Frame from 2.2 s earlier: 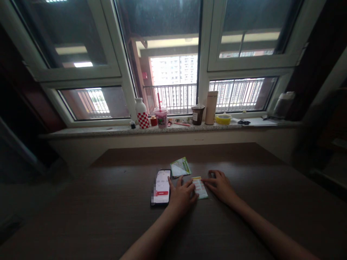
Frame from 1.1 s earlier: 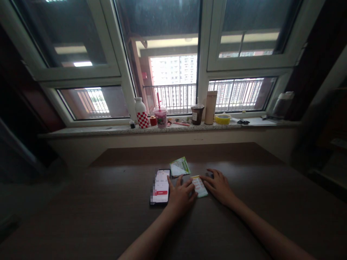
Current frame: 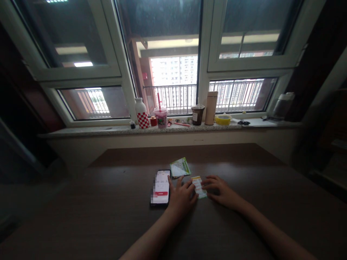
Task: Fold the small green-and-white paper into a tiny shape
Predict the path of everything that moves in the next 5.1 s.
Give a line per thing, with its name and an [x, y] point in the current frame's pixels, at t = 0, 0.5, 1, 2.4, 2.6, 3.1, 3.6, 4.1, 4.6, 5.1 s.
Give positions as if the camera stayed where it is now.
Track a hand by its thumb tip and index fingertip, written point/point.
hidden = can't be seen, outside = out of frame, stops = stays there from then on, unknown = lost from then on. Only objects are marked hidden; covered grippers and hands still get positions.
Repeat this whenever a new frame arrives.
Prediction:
left hand: [198, 195]/[197, 188] [196, 192]/[197, 186] [195, 190]/[196, 186] [197, 195]/[198, 188] [200, 197]/[198, 189] [199, 197]/[197, 190] [197, 193]/[197, 192] [195, 188]/[197, 187] [195, 187]/[197, 179] [196, 188]/[198, 187]
right hand: [208, 194]/[202, 190] [204, 196]/[202, 192] [204, 194]/[203, 193] [209, 188]/[205, 185] [210, 192]/[203, 185] [208, 194]/[204, 189] [208, 191]/[204, 192] [207, 188]/[205, 188] [206, 183]/[202, 182] [205, 187]/[202, 186]

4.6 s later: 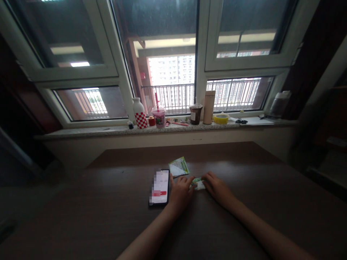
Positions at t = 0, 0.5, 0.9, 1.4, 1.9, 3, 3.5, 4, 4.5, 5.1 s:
left hand: [194, 186]/[196, 178] [195, 187]/[197, 186] [196, 188]/[197, 185] [200, 196]/[203, 191] [194, 191]/[197, 189] [194, 191]/[196, 190] [194, 190]/[196, 189] [194, 190]/[196, 190] [194, 191]/[197, 187] [197, 190]/[197, 182]
right hand: [204, 182]/[201, 181] [204, 186]/[201, 185] [206, 186]/[199, 185] [203, 186]/[199, 180] [204, 187]/[196, 182] [203, 190]/[194, 183] [202, 190]/[194, 184] [202, 190]/[194, 184] [202, 191]/[193, 183] [202, 189]/[195, 181]

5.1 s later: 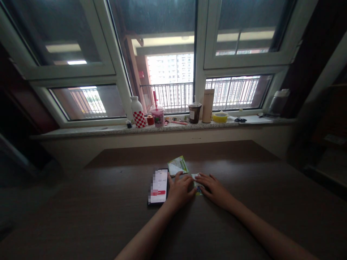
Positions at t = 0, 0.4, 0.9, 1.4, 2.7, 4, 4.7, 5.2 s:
right hand: [201, 188]/[194, 180] [201, 189]/[196, 186] [202, 180]/[200, 180] [202, 179]/[201, 180] [203, 185]/[200, 181] [204, 188]/[198, 180] stops

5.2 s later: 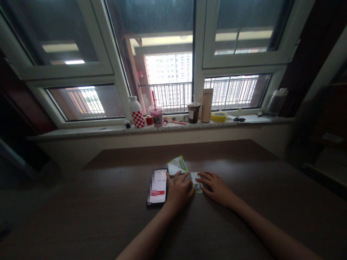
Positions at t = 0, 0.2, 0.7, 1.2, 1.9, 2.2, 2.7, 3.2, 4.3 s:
left hand: [194, 187]/[193, 185] [196, 188]/[197, 179] [195, 188]/[196, 179] [195, 188]/[196, 180] [195, 188]/[197, 180] [195, 186]/[196, 181] [196, 184]/[196, 179] stops
right hand: [202, 188]/[196, 180] [202, 189]/[195, 180] [203, 181]/[200, 181] [204, 177]/[200, 174] [204, 177]/[200, 174] [201, 175]/[200, 174] [201, 177]/[201, 175] [202, 182]/[200, 176] [205, 182]/[201, 178]

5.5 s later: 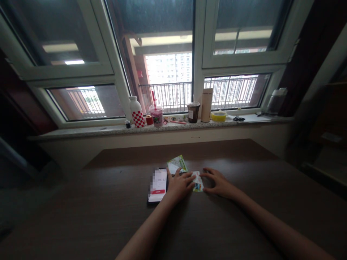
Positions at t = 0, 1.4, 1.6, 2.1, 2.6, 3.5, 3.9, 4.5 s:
right hand: [204, 190]/[200, 176] [203, 176]/[200, 174] [202, 173]/[199, 171] [201, 176]/[198, 173] [201, 179]/[199, 173] [205, 182]/[202, 178] [202, 178]/[201, 173] [205, 189]/[201, 175]

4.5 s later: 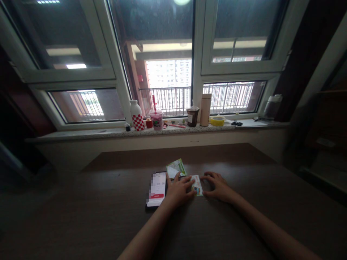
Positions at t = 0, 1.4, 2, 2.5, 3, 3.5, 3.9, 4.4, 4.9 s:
right hand: [205, 193]/[200, 179] [203, 183]/[199, 175] [200, 182]/[198, 179] [203, 190]/[199, 179] [203, 192]/[200, 180] [204, 186]/[202, 186] [202, 181]/[200, 180] stops

